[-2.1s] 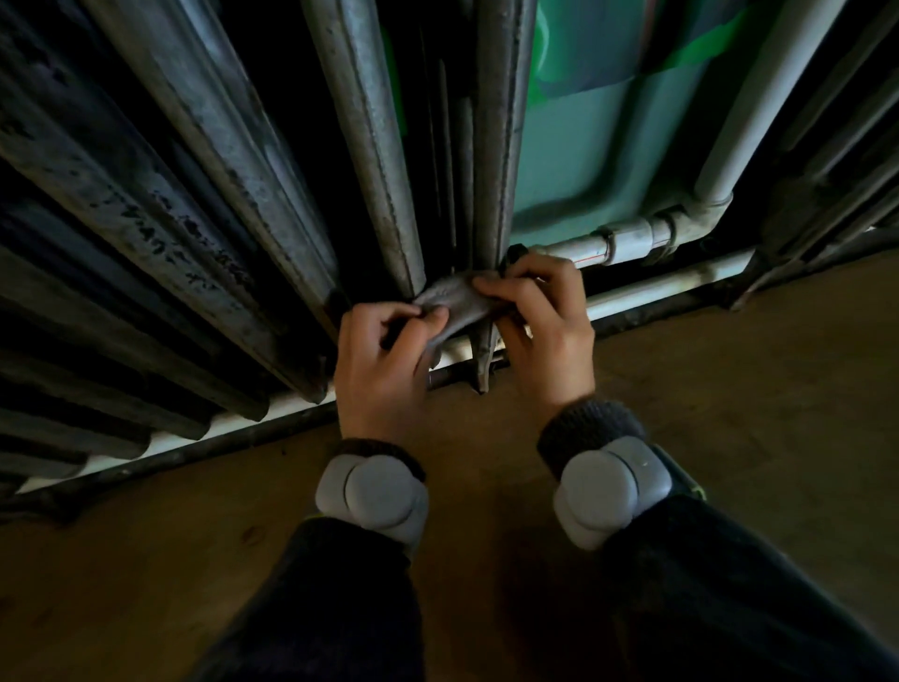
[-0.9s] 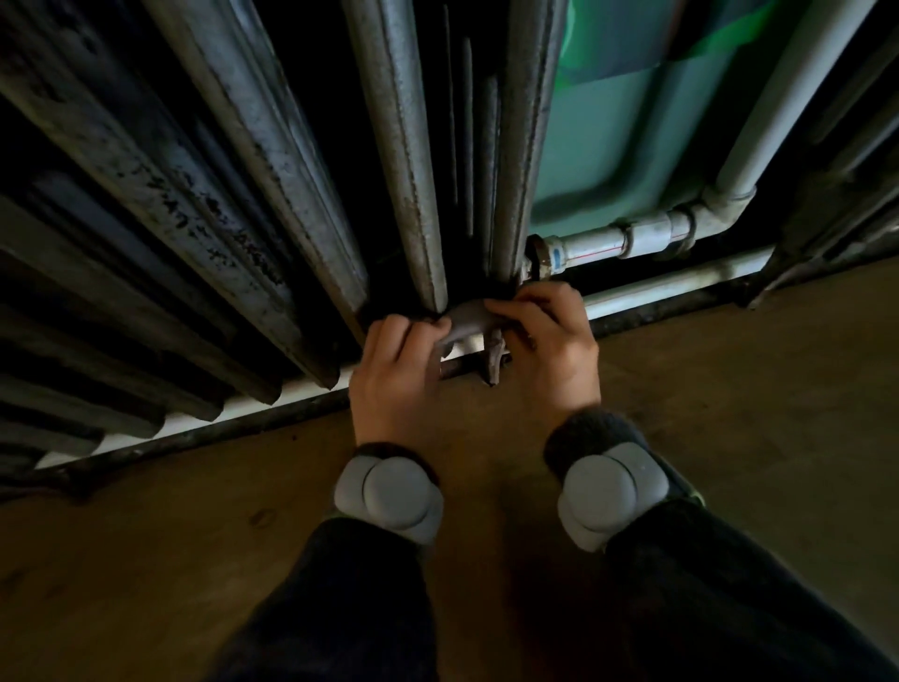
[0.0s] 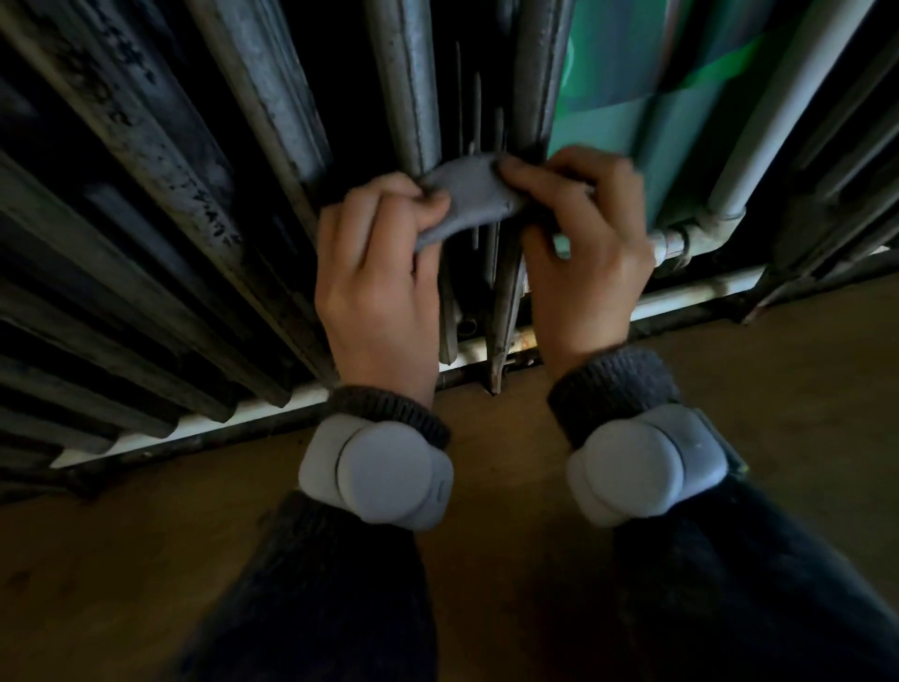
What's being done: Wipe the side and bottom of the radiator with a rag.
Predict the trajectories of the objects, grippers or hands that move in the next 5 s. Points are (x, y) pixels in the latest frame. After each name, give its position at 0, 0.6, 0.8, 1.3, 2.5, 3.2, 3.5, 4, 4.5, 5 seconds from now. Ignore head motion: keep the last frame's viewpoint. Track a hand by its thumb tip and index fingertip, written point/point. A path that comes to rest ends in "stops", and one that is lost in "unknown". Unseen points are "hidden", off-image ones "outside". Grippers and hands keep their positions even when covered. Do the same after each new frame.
gray rag: (471, 193) (449, 373) (436, 388) (424, 376) (424, 364) (398, 270) (380, 232) (408, 323) outside (369, 188)
left hand: (427, 214)/(425, 201) (413, 406)/(419, 391) (405, 431)/(407, 405) (388, 394)/(390, 389) (390, 384)/(392, 373) (354, 288)/(341, 267) (334, 259)/(325, 235) (358, 340)/(364, 328) (219, 39)/(167, 2) (291, 221)/(315, 196)
right hand: (534, 204)/(515, 154) (485, 388)/(472, 365) (468, 396)/(452, 376) (452, 380)/(448, 356) (459, 376)/(450, 346) (455, 281)/(440, 243) (456, 251)/(424, 204) (449, 326)/(433, 301) outside (445, 224)/(396, 143)

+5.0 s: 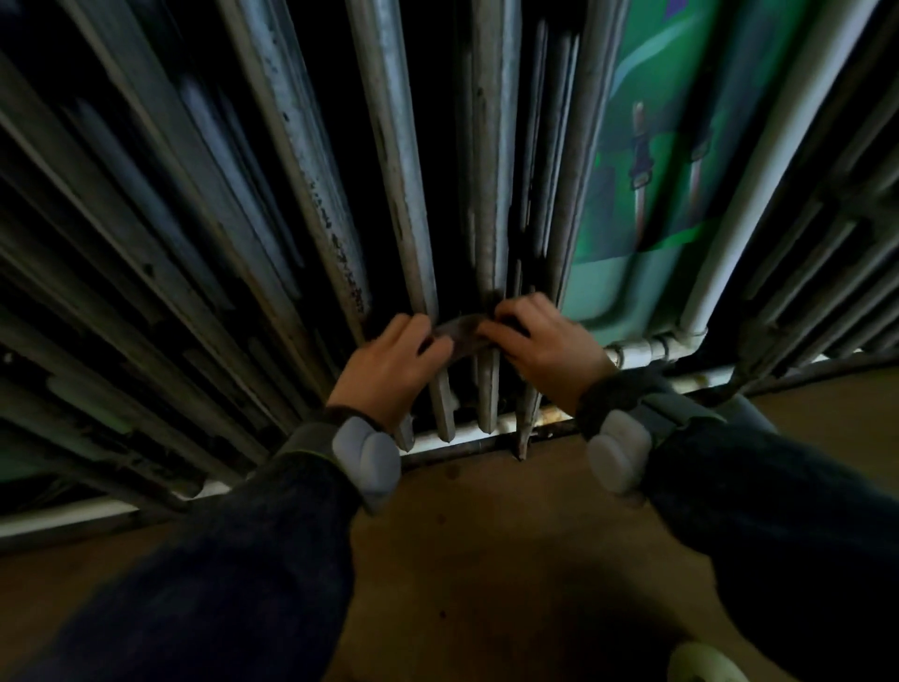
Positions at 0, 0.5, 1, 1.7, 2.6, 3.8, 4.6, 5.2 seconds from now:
gray rag: (462, 335) (458, 269) (454, 223) (451, 54) outside outside hidden outside
left hand: (422, 352)/(439, 342) (415, 295)/(420, 279) (415, 267)/(414, 246) (403, 87)/(393, 63) (379, 0)/(374, 13) outside unknown
right hand: (500, 349)/(479, 313) (499, 263)/(480, 243) (500, 218)/(479, 210) (520, 74)/(492, 20) (502, 0)/outside outside unknown

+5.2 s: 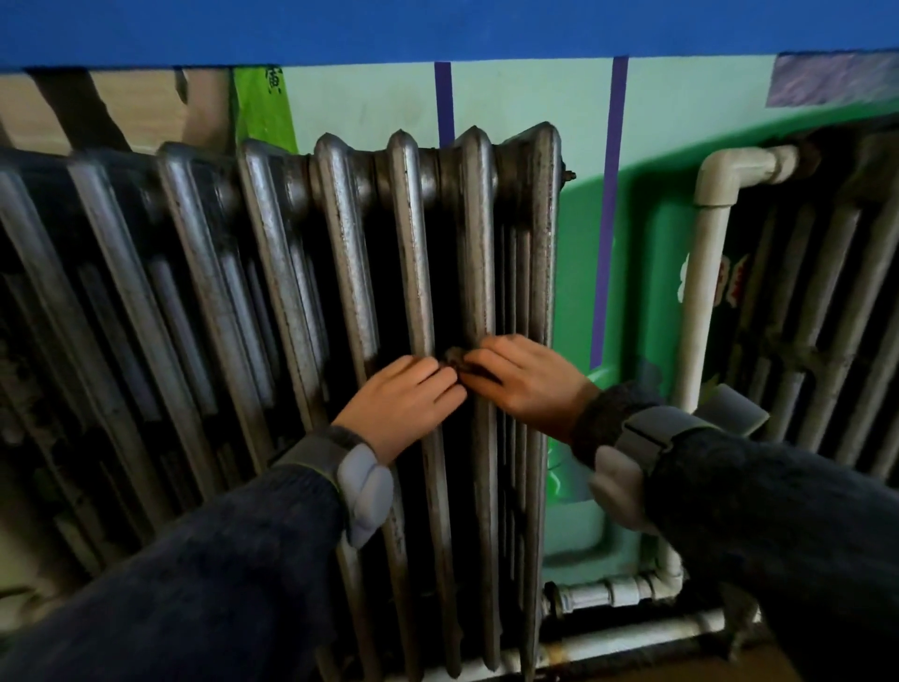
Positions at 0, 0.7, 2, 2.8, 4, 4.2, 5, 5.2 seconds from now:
gray rag: (455, 361) (452, 162) (428, 132) (444, 308) (358, 137) (370, 233) (362, 153) (369, 201)
left hand: (443, 385)/(451, 389) (431, 207)/(439, 189) (389, 118)/(416, 104) (396, 344)/(430, 329) (321, 186)/(351, 162) (325, 285)/(371, 262) (340, 200)/(352, 173) (332, 243)/(360, 220)
right hand: (471, 352)/(466, 360) (468, 206)/(456, 196) (461, 127)/(432, 105) (485, 327)/(458, 324) (418, 188)/(378, 171) (423, 266)/(392, 255) (391, 183)/(376, 172) (407, 226)/(391, 210)

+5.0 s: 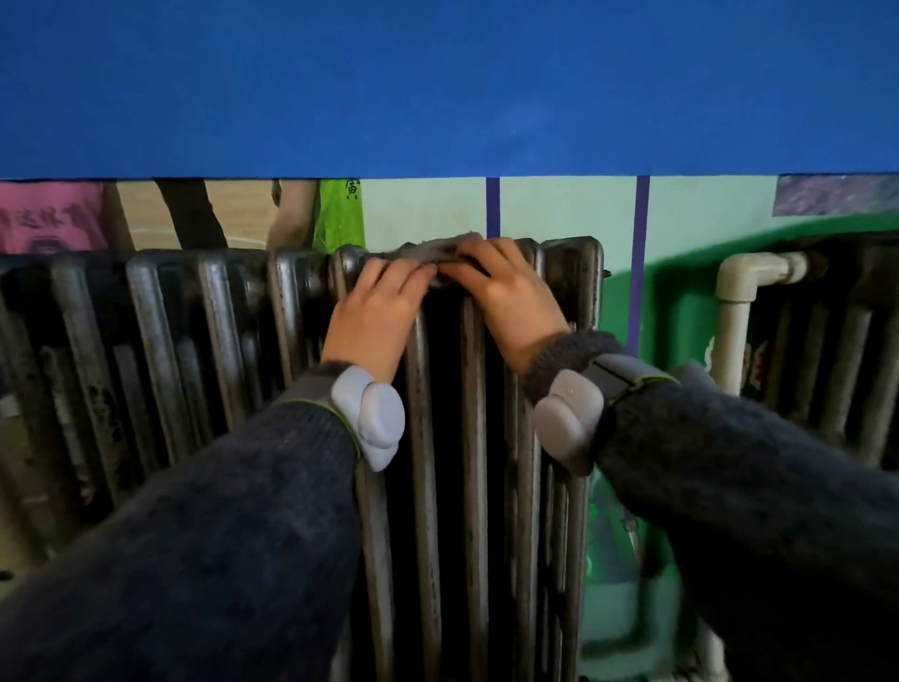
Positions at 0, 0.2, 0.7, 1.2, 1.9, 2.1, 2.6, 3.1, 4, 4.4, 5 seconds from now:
gray rag: (437, 255) (439, 293) (451, 393) (448, 300) (454, 471) (450, 423) (451, 431) (456, 538) (453, 460) (452, 532) (461, 512)
left hand: (416, 293)/(424, 268) (407, 329)/(427, 307) (424, 422)/(434, 408) (419, 319)/(431, 297) (426, 487)/(437, 479) (423, 439)/(436, 418) (417, 449)/(429, 426) (425, 564)/(439, 534) (417, 482)/(431, 453) (414, 546)/(430, 521) (424, 532)/(437, 499)
right hand: (463, 281)/(446, 269) (473, 316)/(455, 299) (457, 400)/(443, 376) (480, 314)/(461, 297) (482, 471)/(471, 466) (489, 430)/(462, 413) (481, 427)/(465, 409) (485, 536)/(467, 513) (485, 460)/(468, 435) (493, 528)/(467, 508) (491, 518)/(479, 487)

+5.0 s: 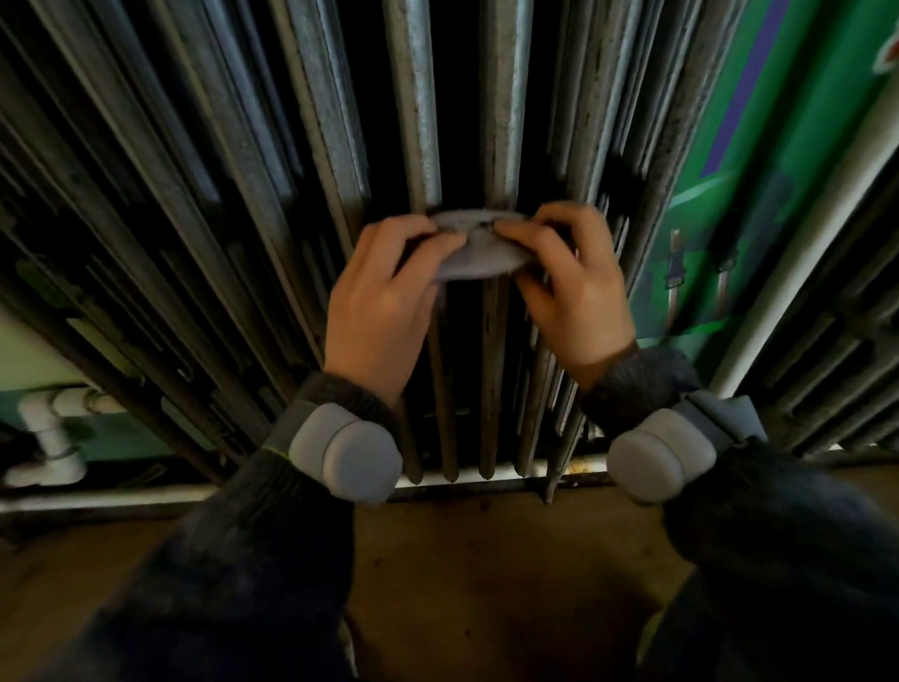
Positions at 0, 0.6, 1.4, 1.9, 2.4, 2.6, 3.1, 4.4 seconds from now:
gray rag: (478, 245) (471, 322) (465, 228) (464, 278) (468, 251) (466, 216) (469, 358) (461, 331)
left hand: (426, 268)/(445, 227) (429, 339)/(446, 318) (420, 249)/(431, 210) (419, 297)/(436, 260) (431, 277)/(441, 234) (427, 253)/(432, 203) (422, 378)/(443, 350) (417, 353)/(436, 316)
right hand: (518, 255)/(506, 211) (508, 324)/(487, 302) (513, 244)/(496, 201) (511, 273)/(490, 246) (517, 258)/(497, 220) (511, 220)/(495, 182) (501, 352)/(488, 336) (509, 335)/(485, 303)

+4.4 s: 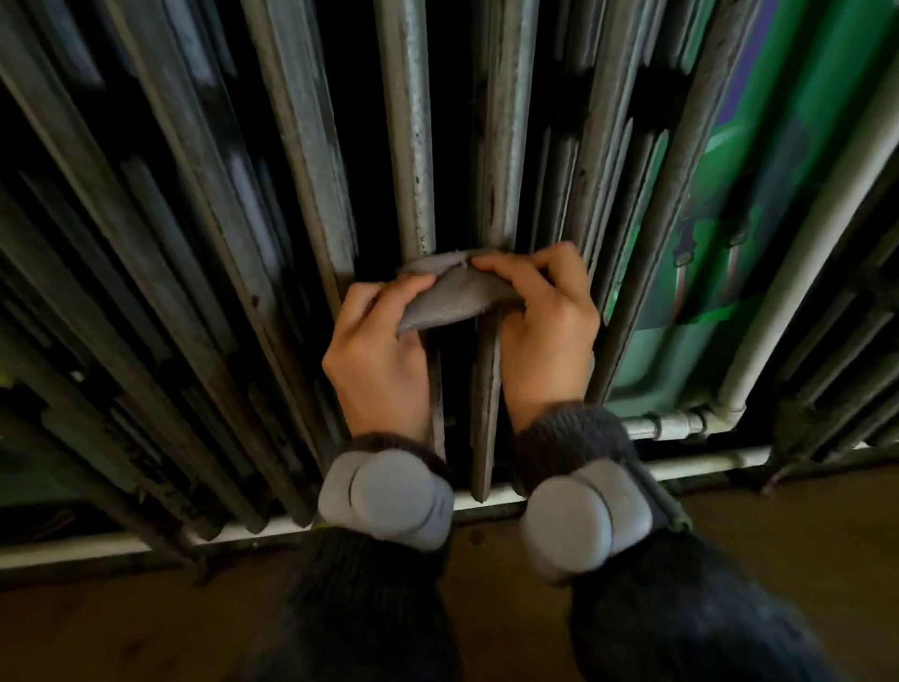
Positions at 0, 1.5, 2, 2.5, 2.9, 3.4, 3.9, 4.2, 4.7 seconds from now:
gray rag: (454, 290) (457, 339) (459, 404) (461, 421) (458, 408) (462, 485) (469, 428) (466, 458) (465, 502)
left hand: (395, 322)/(421, 271) (410, 354)/(421, 319) (419, 414)/(428, 386) (418, 430)/(429, 402) (418, 426)/(426, 394) (428, 507)/(439, 480) (429, 446)/(438, 417) (430, 471)/(438, 445) (432, 510)/(440, 488)
right hand: (518, 289)/(484, 252) (515, 359)/(491, 316) (514, 400)/(489, 372) (511, 428)/(486, 395) (510, 410)/(487, 380) (502, 482)/(486, 458) (521, 421)/(496, 398) (511, 452)/(490, 428) (499, 501)/(485, 477)

